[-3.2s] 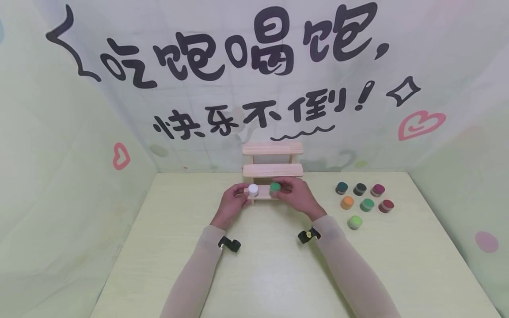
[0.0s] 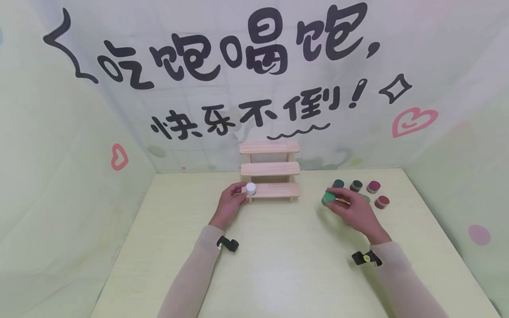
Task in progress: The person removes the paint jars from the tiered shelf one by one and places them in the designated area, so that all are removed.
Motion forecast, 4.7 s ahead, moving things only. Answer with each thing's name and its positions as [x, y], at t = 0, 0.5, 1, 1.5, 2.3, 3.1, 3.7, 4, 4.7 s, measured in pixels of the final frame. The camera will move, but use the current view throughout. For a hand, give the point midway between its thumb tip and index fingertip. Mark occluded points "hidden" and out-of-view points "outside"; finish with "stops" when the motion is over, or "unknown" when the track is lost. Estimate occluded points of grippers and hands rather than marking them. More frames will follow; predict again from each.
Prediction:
green paint jar: [328, 199] [343, 201] [354, 203] [367, 210] [370, 218] stops
right hand: [330, 198] [344, 201] [357, 203] [372, 210] [373, 217] [377, 209] [366, 200] [356, 197] [329, 191]

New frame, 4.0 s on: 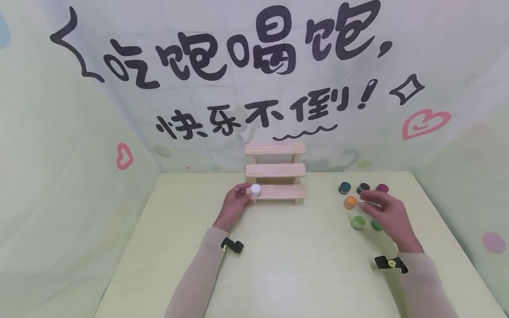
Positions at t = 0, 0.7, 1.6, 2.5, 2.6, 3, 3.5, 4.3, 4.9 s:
white paint jar: [255, 190] [255, 190] [255, 190] [255, 190] [255, 190] [256, 189] [256, 190] [269, 191] [285, 196]
right hand: [364, 200] [336, 193] [298, 189] [264, 187] [261, 186] [255, 188] [255, 189] [269, 190] [284, 195]

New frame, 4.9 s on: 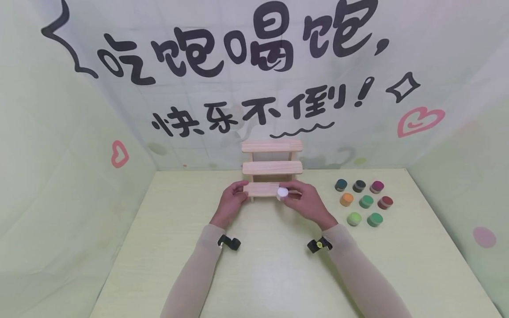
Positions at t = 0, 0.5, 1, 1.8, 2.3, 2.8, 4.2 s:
white paint jar: [282, 193] [300, 197] [317, 200] [355, 203] [375, 206] [396, 211] [397, 220]
right hand: [281, 193] [299, 197] [317, 200] [356, 203] [376, 205] [397, 210] [402, 217]

